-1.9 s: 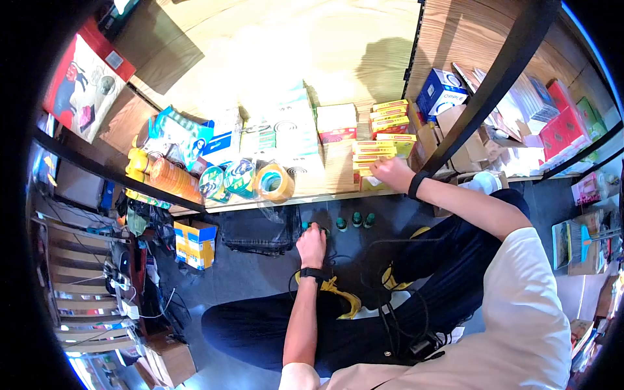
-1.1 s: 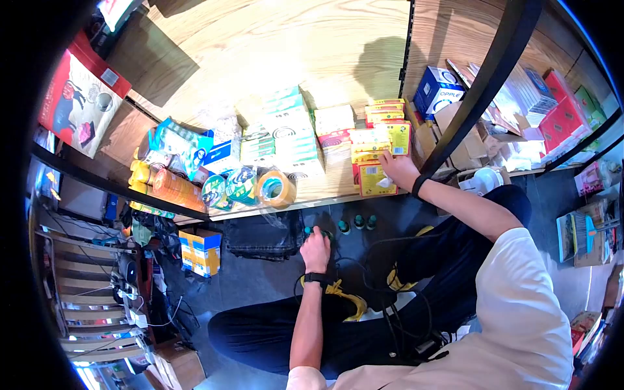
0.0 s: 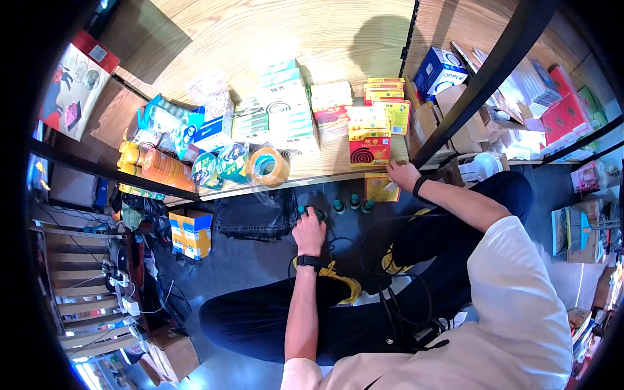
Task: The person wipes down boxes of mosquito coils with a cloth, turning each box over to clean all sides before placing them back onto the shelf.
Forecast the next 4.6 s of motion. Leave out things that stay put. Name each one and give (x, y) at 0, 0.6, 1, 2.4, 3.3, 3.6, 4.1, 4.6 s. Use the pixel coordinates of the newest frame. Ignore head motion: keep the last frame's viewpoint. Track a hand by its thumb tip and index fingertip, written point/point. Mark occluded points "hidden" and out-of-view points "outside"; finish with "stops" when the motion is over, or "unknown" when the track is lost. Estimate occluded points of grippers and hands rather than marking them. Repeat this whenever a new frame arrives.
red and yellow mosquito coil box: (381, 188) (408, 194) (359, 210) (367, 188) (389, 184) (366, 205) (369, 180) (355, 170)
crumpled white cloth: (391, 186) (409, 189) (381, 170) (404, 151) (427, 167) (395, 213) (405, 190) (416, 193)
left hand: (323, 221)/(311, 209) (320, 212)/(305, 204) (354, 200)/(349, 183) (354, 194)/(349, 186) (370, 182)/(364, 172) (361, 191)/(380, 172) (359, 196)/(368, 187) (355, 183)/(330, 172)
right hand: (392, 174)/(390, 165) (416, 182)/(415, 179) (381, 185)/(373, 169) (395, 144)/(381, 143) (421, 159)/(399, 156) (380, 204)/(371, 167) (401, 176)/(392, 151) (397, 162)/(391, 159)

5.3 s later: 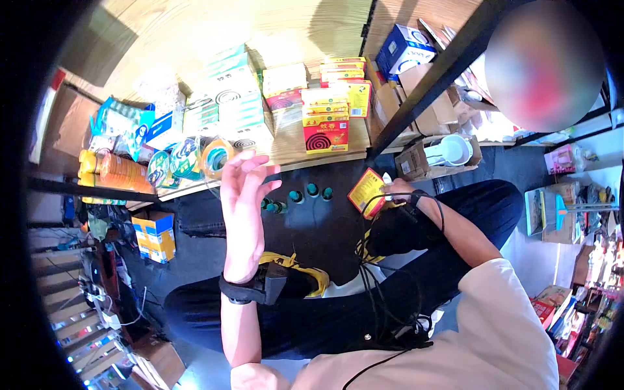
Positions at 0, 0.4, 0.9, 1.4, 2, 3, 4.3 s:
red and yellow mosquito coil box: (326, 136) (326, 136) (326, 136) (326, 135) (307, 178) (326, 188) (305, 189)
crumpled white cloth: (387, 179) (383, 186) (364, 164) (337, 134) (354, 162) (358, 170) (351, 158)
left hand: (252, 161)/(251, 148) (242, 187)/(238, 171) (245, 189)/(241, 176) (259, 189)/(251, 180) (309, 206)/(296, 183) (319, 205)/(311, 181) (293, 194)/(288, 184)
right hand: (378, 186)/(387, 193) (375, 191)/(376, 197) (342, 121)/(336, 111) (345, 120)/(341, 115) (362, 163)/(339, 138) (363, 174)/(359, 170) (346, 159)/(343, 157)

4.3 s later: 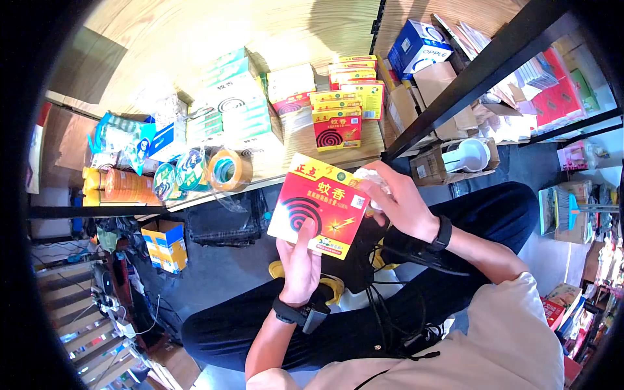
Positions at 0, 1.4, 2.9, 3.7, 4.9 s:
red and yellow mosquito coil box: (320, 207) (319, 199) (328, 203) (323, 203) (346, 214)
crumpled white cloth: (370, 179) (324, 273) (374, 152) hidden (328, 216)
left hand: (308, 219)/(302, 206) (305, 217)/(311, 204) (330, 229)/(309, 199) (322, 231)/(304, 200) (348, 249)/(331, 210)
right hand: (365, 181)/(361, 177) (344, 280)/(312, 266) (381, 154)/(382, 141) (365, 192)/(346, 183) (351, 241)/(328, 231)

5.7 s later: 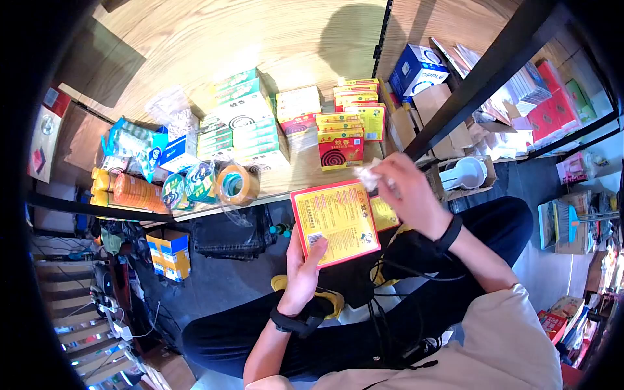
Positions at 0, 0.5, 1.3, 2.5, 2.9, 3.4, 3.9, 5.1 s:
red and yellow mosquito coil box: (335, 223) (355, 234) (379, 215) (355, 239) (355, 239) hidden hidden hidden
red and yellow mosquito coil box: (341, 153) (341, 153) (341, 153) (341, 153) (343, 154) (339, 225) (353, 229) (339, 223)
crumpled white cloth: (368, 176) (383, 188) (393, 190) hidden (350, 149) (373, 194) (353, 196) hidden
left hand: (323, 238)/(315, 213) (345, 260)/(362, 234) (344, 277)/(347, 270) (329, 274)/(332, 267) (327, 264)/(326, 257) (320, 255)/(304, 225) (340, 250)/(330, 218) (335, 261)/(313, 218)
right hand: (383, 181)/(379, 175) (372, 200)/(368, 194) (395, 193)/(394, 181) (348, 149)/(343, 133) (356, 149)/(354, 143) (359, 212)/(360, 194) (353, 194)/(345, 172) (345, 204)/(338, 166)

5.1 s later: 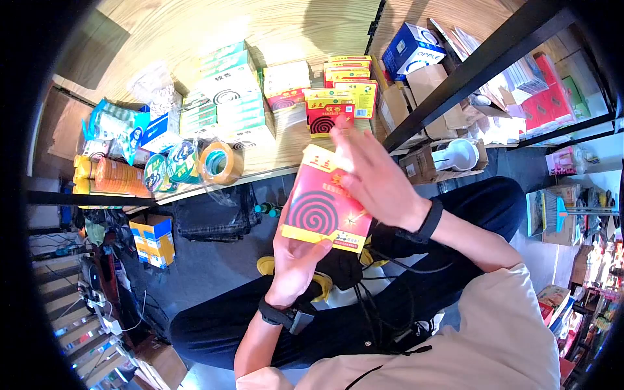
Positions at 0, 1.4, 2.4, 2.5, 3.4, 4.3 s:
red and yellow mosquito coil box: (329, 201) (324, 199) (321, 224) (305, 217) (319, 196) (307, 236)
crumpled white cloth: hidden hidden (351, 184) (354, 184) (368, 187) (312, 215)
left hand: (328, 240)/(302, 194) (320, 232)/(303, 200) (294, 220)/(303, 206) (282, 217)/(291, 201) (302, 224)/(304, 196) (267, 219)/(305, 189)
right hand: (339, 179)/(332, 138) (365, 154)/(365, 165) (340, 193)/(327, 154) (341, 194)/(328, 159) (346, 199)/(362, 184) (318, 235)/(304, 186)

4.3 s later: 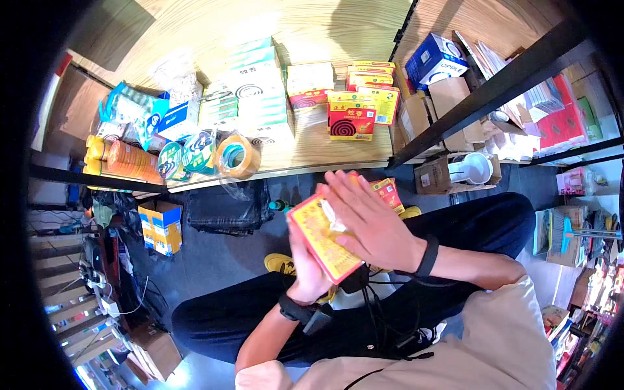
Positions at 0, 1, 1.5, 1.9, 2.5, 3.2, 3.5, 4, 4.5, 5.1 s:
red and yellow mosquito coil box: (327, 237) (345, 226) (336, 243) (389, 190) (386, 190) (379, 205) (377, 205) (377, 205) (377, 205) hidden
red and yellow mosquito coil box: (351, 123) (351, 123) (351, 123) (351, 123) (351, 123) (351, 123) (351, 123) (349, 124) (349, 133) (353, 211)
crumpled white cloth: (332, 216) (385, 178) (370, 208) (421, 157) (404, 169) (379, 160) (368, 157) (370, 119) (385, 123) (406, 175)
left hand: (286, 217)/(325, 190) (289, 213)/(323, 202) (349, 247)/(373, 254) (394, 273)/(398, 273) (389, 283)/(387, 273) (384, 284)/(381, 277) (383, 281)/(380, 274) (371, 268)/(371, 261) (331, 222)/(316, 205) (339, 218)/(346, 205)
right hand: (336, 236)/(327, 187) (371, 182)/(361, 176) (360, 223)/(359, 218) (412, 163)/(411, 153) (399, 171)/(403, 164) (381, 180)/(379, 177) (375, 157)/(369, 150) (359, 121)/(373, 118) (371, 127)/(380, 115) (405, 140)/(403, 126)

